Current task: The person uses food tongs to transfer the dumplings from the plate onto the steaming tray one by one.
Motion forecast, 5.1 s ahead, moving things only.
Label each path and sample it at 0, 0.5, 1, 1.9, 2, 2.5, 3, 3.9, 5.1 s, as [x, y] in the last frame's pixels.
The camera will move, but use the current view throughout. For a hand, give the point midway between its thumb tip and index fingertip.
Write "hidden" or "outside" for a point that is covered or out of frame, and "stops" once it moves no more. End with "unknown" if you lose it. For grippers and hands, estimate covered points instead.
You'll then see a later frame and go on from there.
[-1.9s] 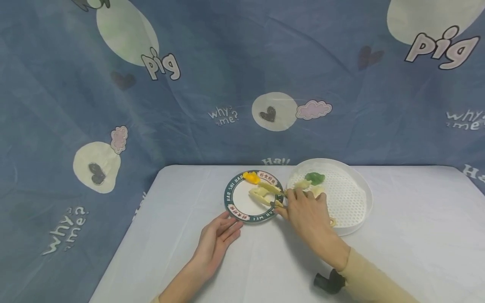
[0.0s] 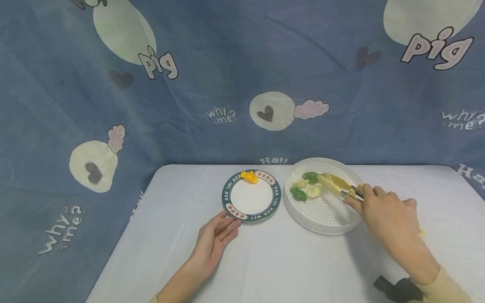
yellow food tongs: [352, 194] [354, 194] [352, 189] [327, 189] [321, 189] [291, 187] [275, 185] [270, 187] [281, 189]
right hand: [347, 199] [349, 198] [348, 196] [322, 192] [316, 192] [286, 189] [271, 185] [265, 191] [276, 192]

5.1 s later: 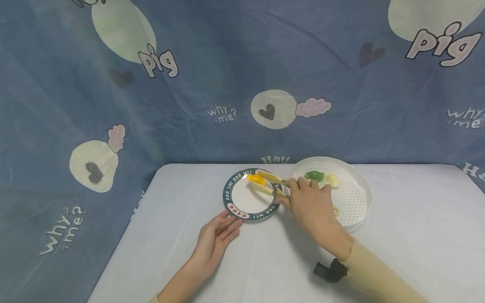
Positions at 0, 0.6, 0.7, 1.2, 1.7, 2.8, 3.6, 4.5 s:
yellow food tongs: [283, 189] [304, 187] [311, 188] [337, 194] [358, 201] [365, 209] [336, 205] [283, 206]
orange dumpling: [256, 179] [272, 174] [277, 173] [302, 176] [325, 181] [329, 195] stops
right hand: [277, 192] [298, 193] [305, 193] [333, 203] [354, 206] [360, 210] [332, 209] [277, 212]

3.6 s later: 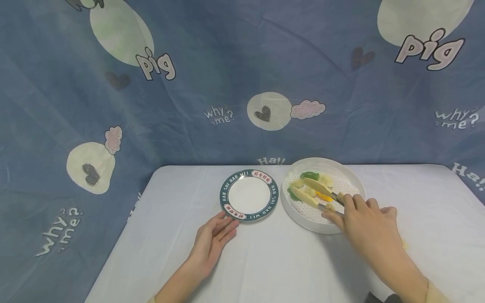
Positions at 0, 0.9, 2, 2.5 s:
yellow food tongs: [330, 204] [279, 206] [270, 215] [271, 217]
right hand: [327, 208] [274, 211] [266, 221] [264, 222]

